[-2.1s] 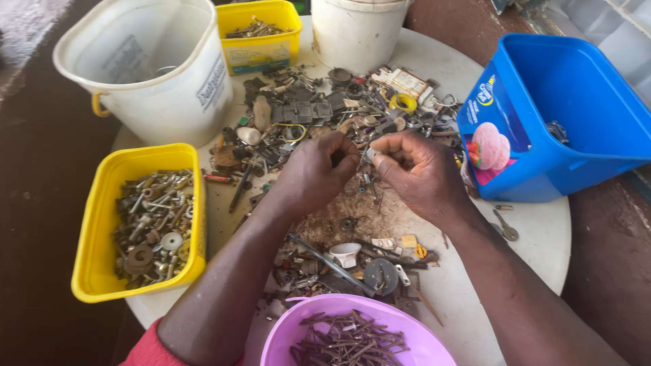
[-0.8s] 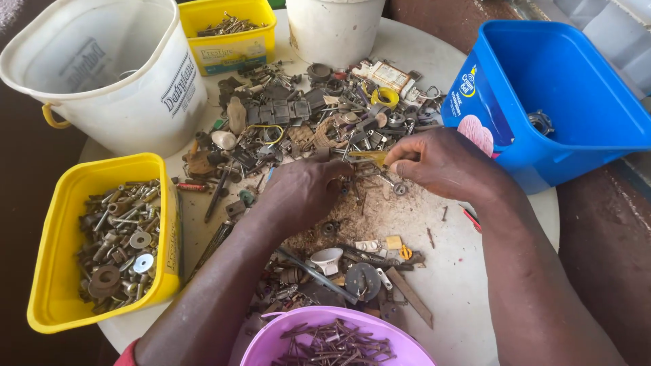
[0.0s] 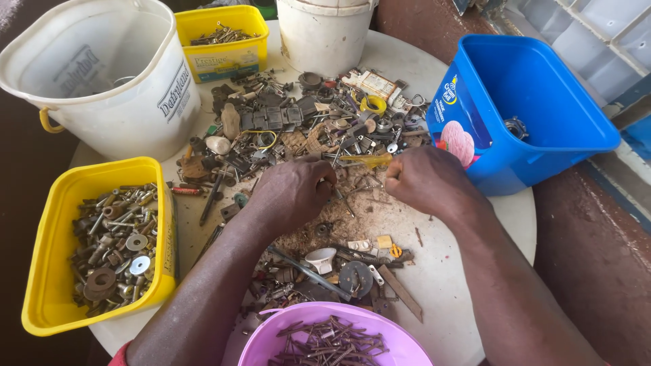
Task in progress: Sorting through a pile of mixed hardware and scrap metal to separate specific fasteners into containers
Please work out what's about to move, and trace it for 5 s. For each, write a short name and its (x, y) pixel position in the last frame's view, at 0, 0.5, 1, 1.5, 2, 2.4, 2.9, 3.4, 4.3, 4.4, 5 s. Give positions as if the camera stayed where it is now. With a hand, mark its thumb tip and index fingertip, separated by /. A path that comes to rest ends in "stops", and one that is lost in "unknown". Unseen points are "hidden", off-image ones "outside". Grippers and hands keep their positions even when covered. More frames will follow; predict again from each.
bent silver nail: (346, 203) (346, 203) (346, 203) (360, 196) (344, 198) (332, 200) (350, 341) (345, 347) stops
left hand: (323, 176)/(334, 181) (321, 179)/(333, 181) (328, 185)/(335, 180) (342, 197)/(339, 196) (343, 195)/(334, 200) (331, 187)/(341, 185) (366, 332)/(374, 323) (339, 191)/(344, 185) (301, 160)/(307, 153) (302, 161)/(309, 151) (306, 161)/(311, 154)
right hand: (392, 181)/(394, 196) (389, 179)/(386, 185) (498, 216)/(488, 200) (487, 210)/(475, 202) (390, 172)/(391, 173) (379, 183)/(382, 185) (395, 191)/(395, 194) (393, 182)/(371, 177) (382, 216)/(371, 216) (384, 195)/(372, 195) (378, 202)/(366, 197)

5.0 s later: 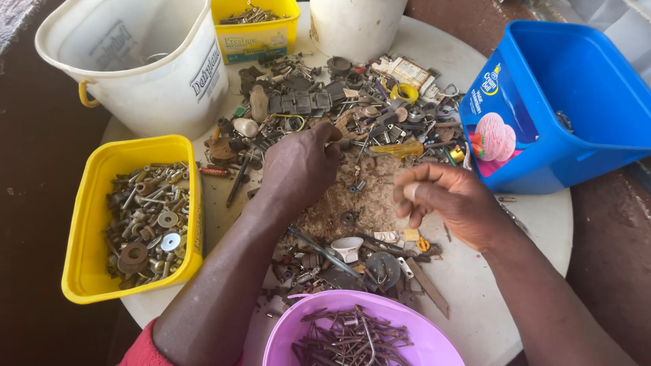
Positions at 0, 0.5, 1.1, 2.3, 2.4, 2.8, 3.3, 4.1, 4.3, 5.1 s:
tarnished round-headed key: hidden hidden (374, 276) (351, 260) (395, 260) (385, 285) hidden hidden hidden hidden
left hand: (333, 147)/(338, 140) (337, 154)/(342, 147) (346, 160)/(351, 152) (344, 156)/(350, 150) (341, 155)/(350, 151) (338, 160)/(346, 150) (334, 158)/(342, 149) (343, 154)/(348, 147) (347, 157)/(351, 148) (349, 161)/(357, 155)
right hand: (407, 192)/(393, 186) (380, 282)/(366, 265) (380, 277)/(381, 277) (383, 254)/(378, 255) (407, 255)/(398, 251) (398, 287)/(388, 286) (400, 270)/(373, 270) (402, 355)/(363, 352) (415, 340)/(368, 339) (432, 144)/(413, 135)

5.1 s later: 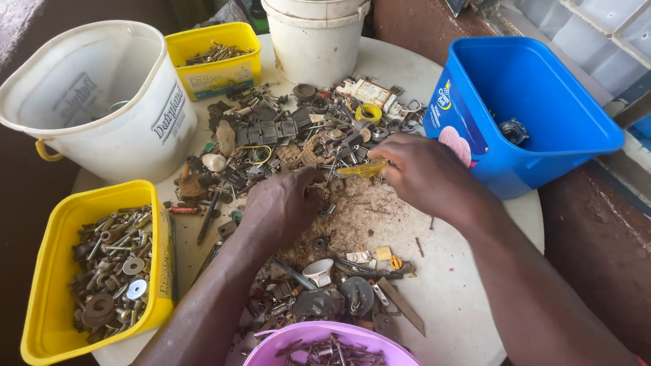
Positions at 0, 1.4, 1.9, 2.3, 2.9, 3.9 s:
yellow-handled screwdriver: (362, 169) (337, 110) stops
thick metal ring nut: hidden hidden (373, 158) (379, 129) hidden (151, 187)
left hand: (314, 191)/(323, 183) (316, 193)/(319, 192) (311, 187)/(314, 187) (309, 186)/(315, 186) (308, 186)/(315, 187) (300, 193)/(301, 196)
right hand: (391, 167)/(373, 160) (387, 155)/(376, 156) (372, 161)/(369, 157) (388, 122)/(365, 117) (364, 184)/(374, 180) (106, 220)/(106, 218)

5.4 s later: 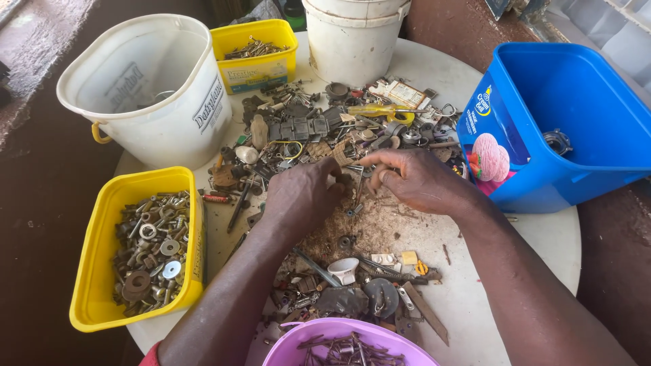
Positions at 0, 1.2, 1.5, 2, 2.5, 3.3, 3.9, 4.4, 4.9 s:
left hand: (337, 182)/(336, 177) (311, 169)/(313, 168) (311, 170)/(313, 170) (330, 183)/(330, 187) (369, 178)/(345, 185) (334, 167)/(343, 146) (324, 158)/(332, 135) (314, 153)/(321, 129) (308, 158)/(312, 127)
right hand: (384, 175)/(361, 164) (366, 225)/(365, 230) (359, 209)/(359, 206) (376, 213)/(377, 217) (560, 95)/(563, 101) (402, 164)/(408, 160) (425, 167)/(421, 153) (491, 236)/(480, 219) (435, 180)/(430, 166)

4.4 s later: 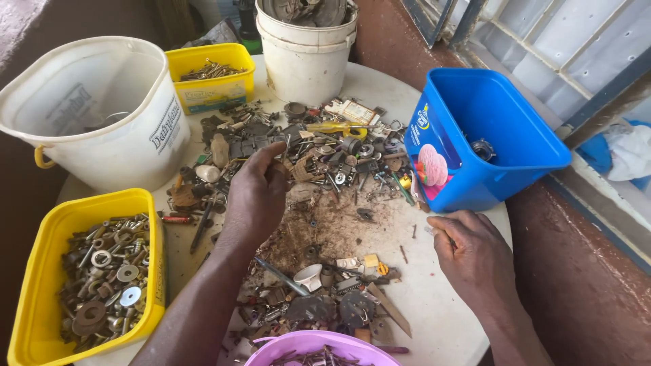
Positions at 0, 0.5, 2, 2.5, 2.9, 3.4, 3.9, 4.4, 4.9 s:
small thin metal pin: hidden hidden (315, 180) (342, 180) (500, 103) hidden hidden hidden hidden
blue terminal strip: hidden hidden hidden hidden hidden hidden (363, 241) (329, 294) (329, 294)
left hand: (277, 166)/(282, 143) (272, 171)/(274, 142) (318, 184)/(328, 178) (342, 187)/(342, 168) (319, 181)/(313, 163) (308, 181)/(308, 161) (309, 184)/(312, 163) (305, 187)/(310, 164) (298, 185)/(306, 161)
right hand: (440, 232)/(429, 218) (390, 186)/(385, 175) (361, 184)/(357, 175) (335, 188)/(326, 189) (490, 111)/(499, 95) (366, 189)/(360, 164) (352, 250)/(332, 228) (367, 205)/(359, 194) (355, 207)/(357, 192)

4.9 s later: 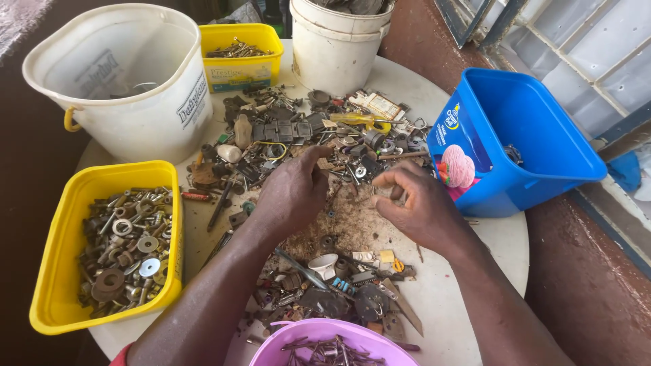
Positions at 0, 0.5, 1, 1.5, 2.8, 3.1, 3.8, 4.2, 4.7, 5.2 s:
small grey washer: hidden (167, 183) (154, 246) stops
left hand: (320, 173)/(330, 151) (314, 177)/(316, 164) (317, 182)/(322, 183) (316, 190)/(321, 193) (342, 182)/(344, 184) (342, 181)/(343, 181) (345, 168)/(350, 163) (344, 171)/(347, 161) stops
right hand: (376, 201)/(378, 186) (161, 201)/(161, 178) (388, 161)/(379, 153) (368, 208)/(352, 211) (361, 170)/(352, 163) (362, 172)/(352, 164) (362, 171)/(352, 175) (364, 167)/(355, 168) (367, 168)/(355, 165) (363, 169)/(351, 169)

